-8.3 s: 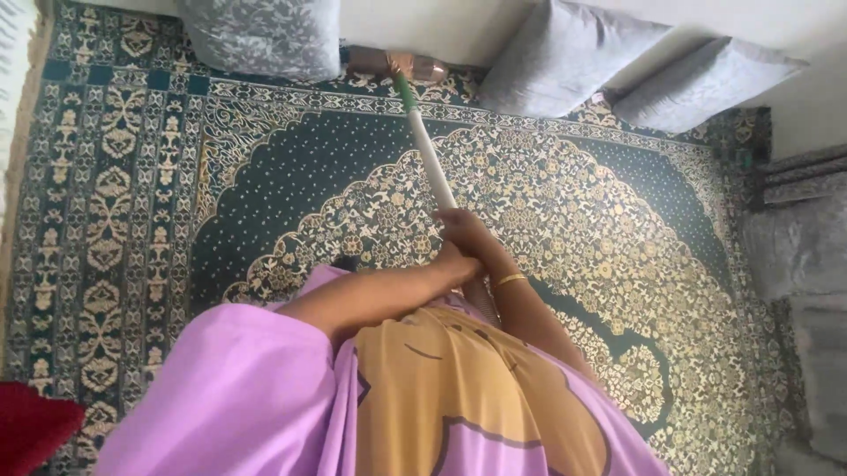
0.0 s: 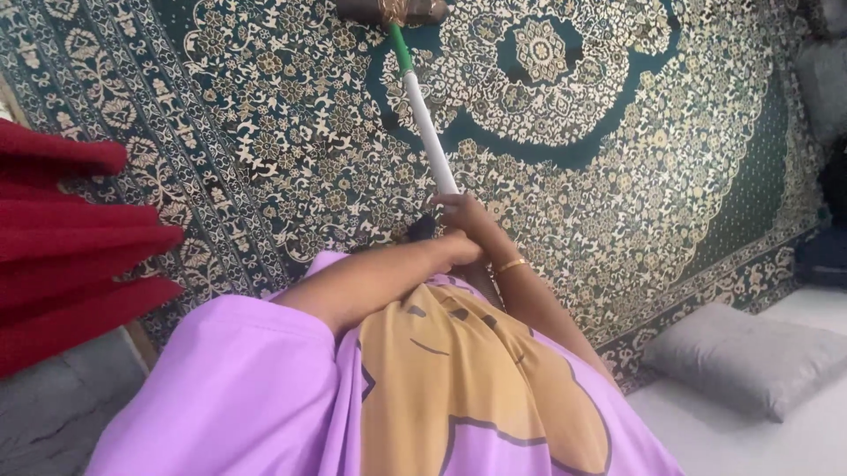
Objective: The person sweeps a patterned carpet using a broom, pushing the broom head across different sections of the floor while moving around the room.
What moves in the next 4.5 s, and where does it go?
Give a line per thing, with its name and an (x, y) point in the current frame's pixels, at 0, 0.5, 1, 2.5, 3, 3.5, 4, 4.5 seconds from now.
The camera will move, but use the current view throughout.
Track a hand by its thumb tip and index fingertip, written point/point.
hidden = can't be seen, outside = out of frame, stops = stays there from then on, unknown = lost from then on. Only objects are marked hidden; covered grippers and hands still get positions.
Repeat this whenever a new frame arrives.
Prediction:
broom with white and green handle and brown head: (423, 122) (424, 158) (452, 210) (440, 323) (414, 360) (432, 371) (552, 305) (618, 187)
right hand: (445, 219)/(433, 204) (443, 254)/(430, 234) (474, 306)/(464, 286) (451, 414)/(443, 389) (422, 450)/(413, 422) (437, 452)/(430, 426) (550, 374)/(536, 350) (604, 260)/(594, 241)

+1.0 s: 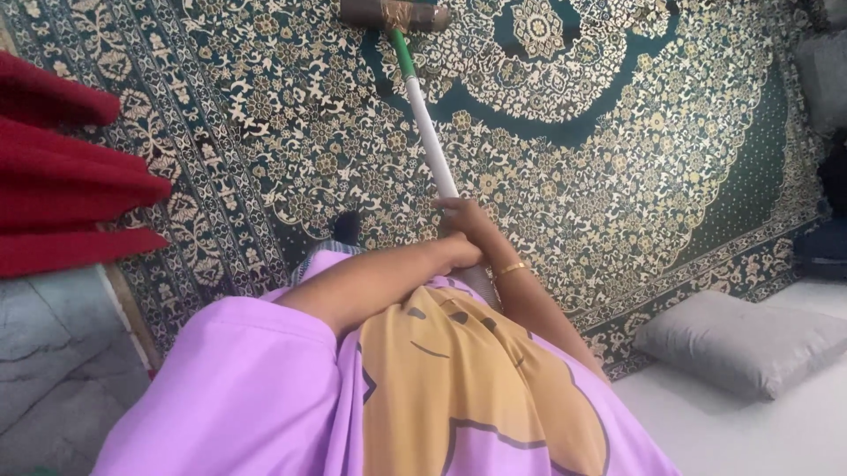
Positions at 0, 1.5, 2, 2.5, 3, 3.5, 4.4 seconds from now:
broom with white and green handle and brown head: (426, 126) (408, 240) (380, 275) (394, 275) (520, 211) (595, 104) outside
left hand: (489, 261)/(484, 250) (462, 378)/(455, 355) (428, 406)/(419, 377) (445, 415)/(423, 369) (562, 346)/(535, 302) (627, 225)/(607, 199) outside
right hand: (444, 223)/(436, 206) (417, 336)/(411, 313) (385, 369)/(377, 343) (398, 365)/(392, 340) (518, 291)/(506, 269) (581, 186)/(572, 168) outside

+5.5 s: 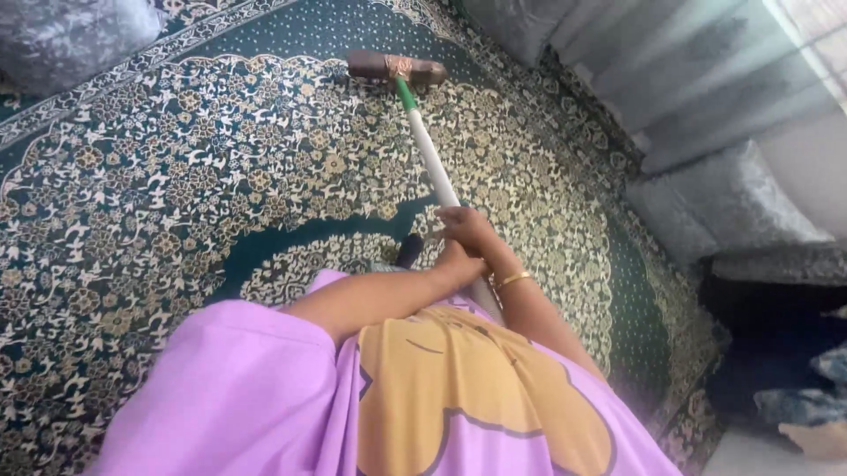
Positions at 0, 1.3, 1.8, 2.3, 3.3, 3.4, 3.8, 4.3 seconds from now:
broom with white and green handle and brown head: (431, 155) outside outside outside outside outside (428, 2) (431, 15)
left hand: (492, 264)/(476, 240) outside outside outside (472, 43)/(465, 47) (473, 62)/(467, 66) (467, 104)/(463, 104) (474, 108)/(463, 100)
right hand: (440, 233)/(441, 214) outside outside outside (432, 24)/(422, 20) (435, 32)/(425, 25) (436, 75)/(427, 65) (432, 94)/(429, 83)

